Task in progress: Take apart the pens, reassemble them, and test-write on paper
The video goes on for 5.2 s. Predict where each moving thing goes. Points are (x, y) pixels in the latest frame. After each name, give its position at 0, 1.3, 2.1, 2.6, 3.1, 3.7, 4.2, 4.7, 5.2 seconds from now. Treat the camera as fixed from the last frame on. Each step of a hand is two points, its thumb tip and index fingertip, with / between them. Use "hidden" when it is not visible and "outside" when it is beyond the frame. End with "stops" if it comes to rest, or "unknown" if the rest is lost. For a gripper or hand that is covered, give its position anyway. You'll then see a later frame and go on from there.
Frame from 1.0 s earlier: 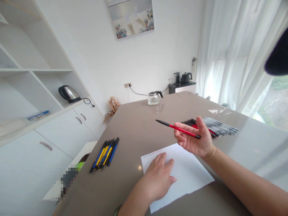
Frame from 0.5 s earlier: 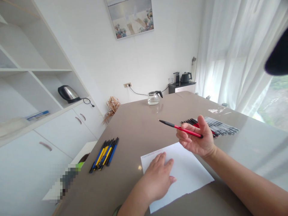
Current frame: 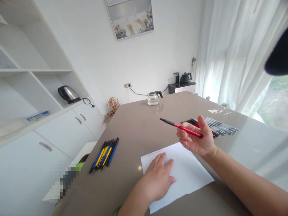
blue pen barrel: (113, 152) (113, 152) (113, 152) (114, 143) (132, 148) (164, 156) (171, 167) (168, 163) (166, 163)

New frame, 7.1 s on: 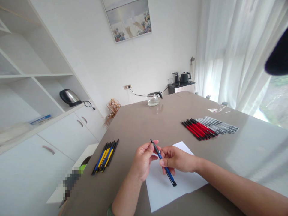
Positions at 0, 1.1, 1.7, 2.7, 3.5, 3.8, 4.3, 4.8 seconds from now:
blue pen barrel: (166, 166) (166, 167) (166, 166) (166, 165) (167, 172) (170, 173) (171, 175) (172, 175)
black pen tip section: hidden hidden hidden hidden (151, 142) (151, 142) (142, 140) (135, 145)
left hand: (153, 144)/(157, 143) (154, 146)/(155, 148) (153, 145)/(157, 145) (155, 146)/(158, 145) (153, 144)/(155, 144) (152, 145)/(155, 143) (143, 142)/(144, 140) (138, 146)/(135, 146)

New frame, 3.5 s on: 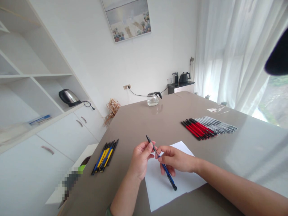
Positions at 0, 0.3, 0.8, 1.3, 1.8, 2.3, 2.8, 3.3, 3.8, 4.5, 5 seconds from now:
blue pen barrel: (166, 171) (169, 172) (170, 175) (171, 174) (171, 173) (170, 169) (171, 171) (171, 171) (171, 171) (163, 162) (163, 164)
black pen tip section: (150, 142) (150, 142) (141, 140) (135, 144) stops
small metal pen spring: hidden hidden hidden hidden hidden (156, 144) (141, 141) (141, 145) stops
thin pen ink refill: hidden hidden (155, 153) (156, 152) (157, 151) (158, 147) (157, 148) (157, 148) (157, 148) (163, 139) (165, 138)
left hand: (152, 144)/(155, 144) (151, 144)/(154, 143) (142, 141)/(143, 139) (137, 146)/(135, 146) (138, 146)/(135, 145) (160, 148)/(162, 149) (144, 143)/(143, 147) (142, 147)/(140, 149) (142, 146)/(140, 147) (161, 149)/(164, 151) (165, 158)/(166, 160)
right hand: (159, 159)/(158, 159) (159, 158)/(161, 162) (160, 160)/(161, 163) (160, 158)/(163, 162) (160, 158)/(162, 161) (160, 151)/(160, 156) (160, 155)/(162, 159) (160, 155)/(162, 158) (160, 155)/(162, 158) (163, 144)/(164, 149) (166, 138)/(165, 144)

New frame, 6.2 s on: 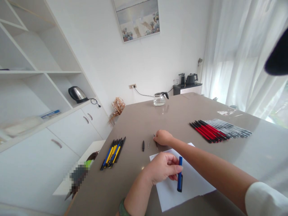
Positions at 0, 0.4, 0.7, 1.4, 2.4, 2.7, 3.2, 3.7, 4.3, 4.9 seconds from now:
blue pen barrel: (180, 174) (170, 155) (171, 153) (167, 143) (153, 134) (155, 134) (168, 145) (172, 143) (176, 138) (164, 143)
left hand: (185, 169)/(182, 170) (171, 148)/(173, 151) (168, 143)/(173, 147) (167, 143)/(165, 141) (155, 139)/(157, 141) (156, 139)/(159, 141) (169, 146)/(167, 141) (170, 145)/(168, 139) (179, 151)/(180, 153) (168, 142)/(170, 142)
right hand: (154, 138)/(158, 141) (169, 131)/(169, 137) (177, 140)/(176, 142) (179, 141)/(175, 141) (164, 142)/(162, 142) (163, 138)/(163, 139) (179, 139)/(176, 141) (178, 143)/(177, 145) (180, 143)/(176, 140) (175, 151)/(178, 160)

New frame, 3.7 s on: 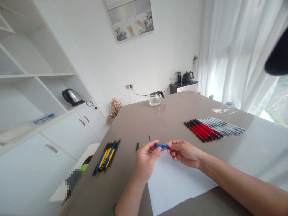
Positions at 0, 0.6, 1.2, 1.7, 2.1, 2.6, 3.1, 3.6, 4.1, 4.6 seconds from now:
blue pen barrel: (162, 146) (165, 141) (154, 146) (153, 147) (144, 144) (139, 145) (140, 145) (158, 155) (174, 134) (163, 148)
black pen clip cap: hidden hidden hidden hidden (161, 154) (163, 138) stops
left hand: (160, 149)/(158, 142) (168, 154)/(170, 156) (157, 146)/(160, 145) (154, 144)/(156, 147) (144, 140)/(147, 144) (141, 140)/(143, 144) (141, 140)/(144, 145) (158, 148)/(163, 155) (151, 142)/(159, 144) (163, 149)/(163, 148)
right hand: (169, 146)/(167, 147) (168, 147)/(165, 143) (165, 155)/(168, 164) (164, 157)/(163, 167) (165, 156)/(164, 161) (166, 142)/(168, 145) (165, 141)/(168, 144) (164, 138)/(161, 139) (175, 135)/(175, 138) (170, 139)/(168, 145)

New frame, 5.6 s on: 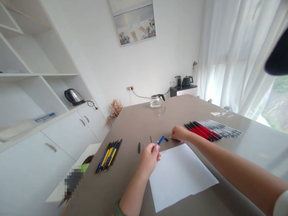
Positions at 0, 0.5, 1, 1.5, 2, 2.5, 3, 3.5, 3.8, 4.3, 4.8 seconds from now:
blue pen barrel: (159, 143) (159, 143) (173, 133) (180, 135) (181, 135) (181, 135) (181, 135) (181, 135) (181, 135) (181, 135) (169, 132)
left hand: (159, 146)/(161, 149) (159, 145)/(161, 149) (167, 150)/(168, 153) (176, 168)/(173, 160) (175, 169)/(172, 162) (173, 177)/(168, 168) (173, 176)/(168, 167) (172, 174)/(169, 167) (172, 169)/(170, 167) (171, 166)/(169, 166) (170, 159)/(167, 150)
right hand: (172, 139)/(173, 139) (169, 136)/(172, 139) (174, 133)/(174, 137) (180, 136)/(182, 137) (179, 146)/(184, 147) (186, 170)/(185, 159) (184, 129)/(187, 134) (186, 129)/(189, 135) (186, 129)/(190, 135) (184, 135)/(188, 137) (175, 137)/(177, 142)

